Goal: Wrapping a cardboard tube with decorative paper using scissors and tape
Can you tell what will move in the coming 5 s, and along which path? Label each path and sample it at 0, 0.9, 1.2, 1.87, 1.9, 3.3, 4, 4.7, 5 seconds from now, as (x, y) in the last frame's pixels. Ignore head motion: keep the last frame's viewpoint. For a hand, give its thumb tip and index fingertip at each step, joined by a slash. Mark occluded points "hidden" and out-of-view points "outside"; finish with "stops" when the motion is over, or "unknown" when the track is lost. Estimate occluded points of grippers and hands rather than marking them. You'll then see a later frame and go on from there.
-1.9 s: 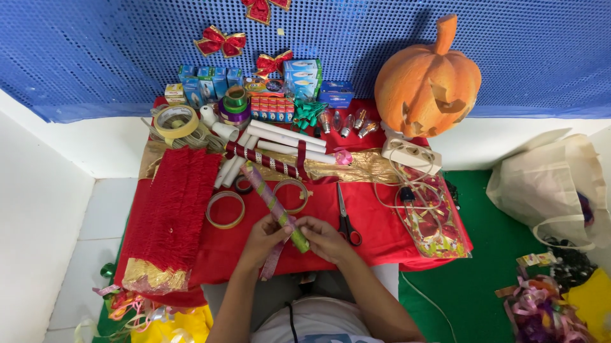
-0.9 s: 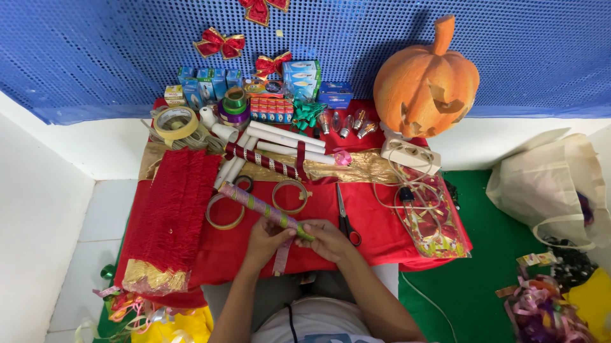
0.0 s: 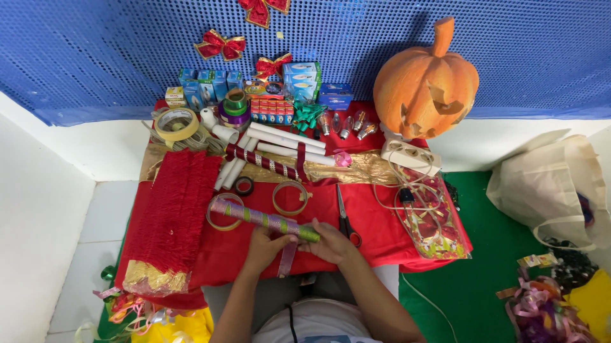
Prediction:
tube wrapped in pink and green ribbon: (265, 220) (262, 223) (262, 224) (269, 228) (269, 228) (264, 221) (256, 220) stops
left hand: (297, 238)/(293, 227) (293, 237)/(290, 226) (294, 239)/(291, 225) (300, 247)/(298, 231) (300, 247)/(298, 231) (284, 226)/(287, 225) (276, 219)/(280, 228) (269, 215)/(275, 225) (272, 216)/(276, 226)
right hand: (313, 219)/(297, 229) (296, 248)/(288, 234) (298, 233)/(304, 223) (314, 220)/(318, 207) (314, 220)/(318, 206) (313, 221)/(316, 221) (310, 233)/(305, 231) (311, 230)/(299, 227) (300, 231)/(301, 225)

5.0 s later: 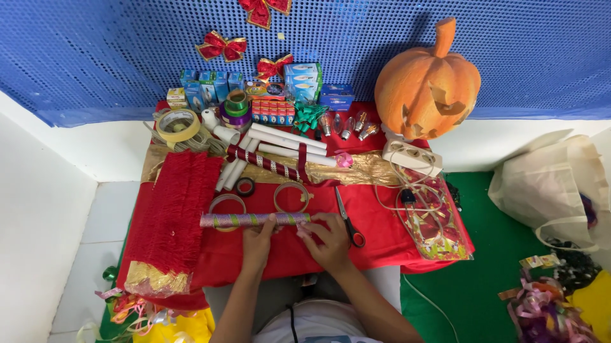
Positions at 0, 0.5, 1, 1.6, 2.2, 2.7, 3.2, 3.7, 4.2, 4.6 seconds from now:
tube wrapped in pink and green ribbon: (255, 219) (257, 225) (259, 231) (260, 235) (259, 234) (255, 227) (256, 224) (257, 225) (272, 234) (265, 234)
left hand: (273, 216)/(278, 226) (281, 219)/(280, 221) (281, 232)/(285, 219) (286, 234)/(290, 220) (285, 230)/(287, 220) (278, 225)/(278, 214) (273, 221)/(275, 211) (270, 219)/(277, 220) (280, 227)/(290, 223) (275, 226)/(283, 223)
right hand: (301, 231)/(303, 225) (303, 225)/(316, 216) (305, 227)/(319, 217) (317, 220)/(328, 209) (318, 226)/(326, 209) (306, 228)/(312, 212) (303, 225)/(312, 215) (299, 228)/(302, 209) (340, 214)/(331, 212) (312, 233)/(322, 229)

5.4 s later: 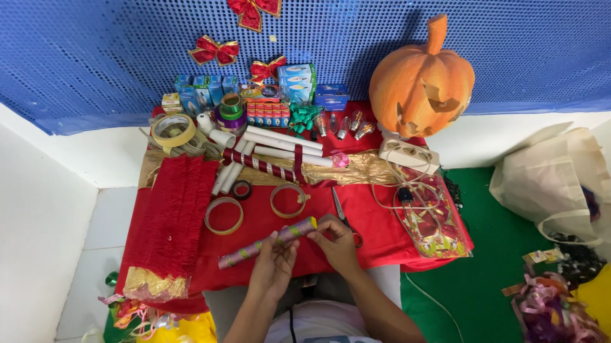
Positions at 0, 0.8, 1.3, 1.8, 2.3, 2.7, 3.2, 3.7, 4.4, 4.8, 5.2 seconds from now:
tube wrapped in pink and green ribbon: (268, 243) (311, 248) (303, 273) (309, 274) stops
left hand: (276, 233)/(282, 234) (303, 265)/(316, 281) (304, 252)/(300, 237) (308, 255)/(301, 235) (306, 254)/(300, 234) (302, 249)/(303, 237) (298, 249)/(300, 238) (301, 253)/(297, 238) (305, 254)/(304, 242) (303, 253)/(307, 244) (299, 251)/(303, 243)
right hand: (308, 232)/(317, 235) (333, 239)/(331, 226) (306, 247)/(306, 238) (303, 244)/(304, 241) (307, 241)/(311, 241) (303, 243)/(309, 244) (314, 244)/(310, 234) (304, 250)/(312, 244) (310, 246)/(311, 246) (313, 247)/(312, 246) (320, 238)/(318, 239)

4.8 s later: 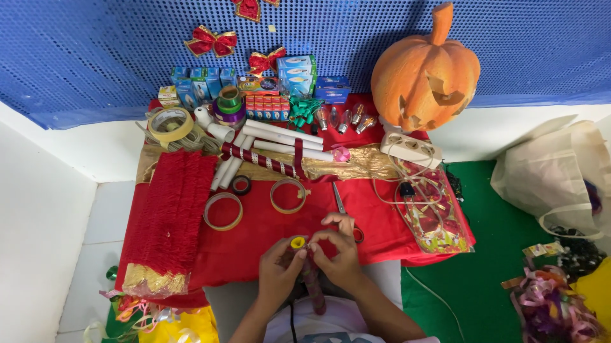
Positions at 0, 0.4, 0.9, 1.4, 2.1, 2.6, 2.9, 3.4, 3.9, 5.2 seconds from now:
tube wrapped in pink and green ribbon: (309, 275) (308, 275) (298, 270) (286, 260) (287, 260) (280, 258) (281, 262) (282, 273) (283, 276) (273, 278)
thin roll of yellowish tape: (287, 195) (287, 195) (287, 195) (287, 195) (286, 197) (277, 204) (282, 209) (291, 220) (293, 223) (282, 221)
left hand: (303, 249)/(307, 241) (300, 248)/(304, 239) (283, 239)/(289, 236) (279, 229)/(283, 225) (298, 212)/(293, 209) (274, 219)/(276, 214) (278, 225)/(280, 221) (290, 238)/(291, 232) (296, 244)/(296, 235) (278, 237)/(281, 230)
right hand: (313, 243)/(313, 243) (321, 234)/(319, 235) (326, 211)/(324, 210) (320, 196)/(320, 195) (322, 196)/(321, 194) (309, 186)/(312, 189) (307, 206)/(305, 198) (329, 216)/(327, 202) (316, 218)/(317, 214) (346, 221)/(349, 219)

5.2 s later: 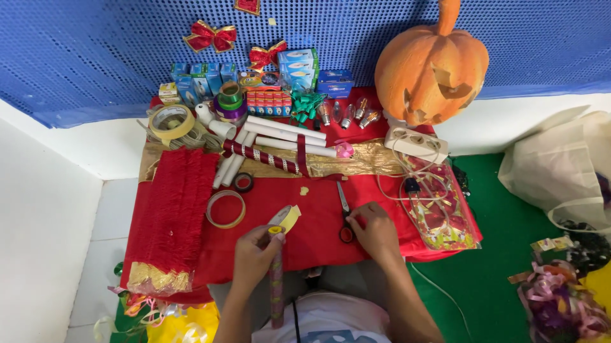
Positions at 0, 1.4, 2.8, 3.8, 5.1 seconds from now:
tube wrapped in pink and green ribbon: (276, 276) (273, 276) (278, 293) (248, 288) (254, 292)
scissors with black and red handles: (346, 212) (347, 228) (318, 207) (328, 253) (308, 204)
thin roll of yellowish tape: (284, 220) (283, 220) (301, 237) (271, 231) (276, 237)
left hand: (281, 235)/(284, 228) (278, 235)/(282, 229) (297, 253)/(297, 247) (259, 246)/(264, 240) (271, 256)/(272, 247)
right hand: (350, 218)/(353, 216) (363, 249)/(363, 234) (320, 228)/(324, 216) (344, 287)/(335, 266) (298, 226)/(304, 213)

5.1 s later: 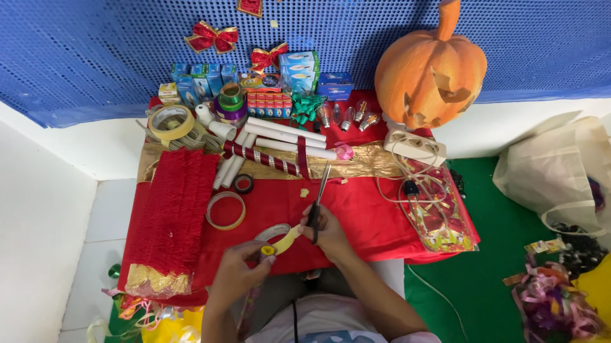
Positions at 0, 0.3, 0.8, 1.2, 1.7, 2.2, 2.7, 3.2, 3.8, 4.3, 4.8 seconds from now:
tube wrapped in pink and green ribbon: (254, 293) (256, 293) (254, 289) (248, 288) (249, 288) (253, 288) (253, 288) (253, 288) (252, 288) (252, 288) (258, 269)
scissors with black and red handles: (317, 205) (320, 205) (329, 249) (325, 262) (323, 259) (311, 252) (311, 252) (312, 252) (312, 251) (312, 251) (342, 216)
thin roll of yellowish tape: (277, 238) (278, 235) (275, 231) (272, 232) (273, 231) (273, 231) (273, 232) (273, 232) (271, 232) (271, 232) (271, 213)
left hand: (272, 258)/(273, 249) (273, 253)/(273, 246) (263, 245)/(268, 241) (256, 245)/(262, 241) (256, 246)/(263, 240) (260, 245)/(266, 241) (260, 247)/(266, 242) (260, 247)/(266, 242) (258, 246)/(264, 241) (258, 246)/(264, 241) (256, 228)/(261, 220)
right hand: (298, 228)/(304, 215) (301, 227)/(307, 214) (331, 276)/(331, 263) (332, 292)/(331, 276) (331, 287)/(328, 275) (318, 274)/(315, 272) (318, 275)/(315, 272) (322, 274)/(318, 273) (323, 274)/(320, 272) (319, 274)/(320, 272) (338, 239)/(346, 224)

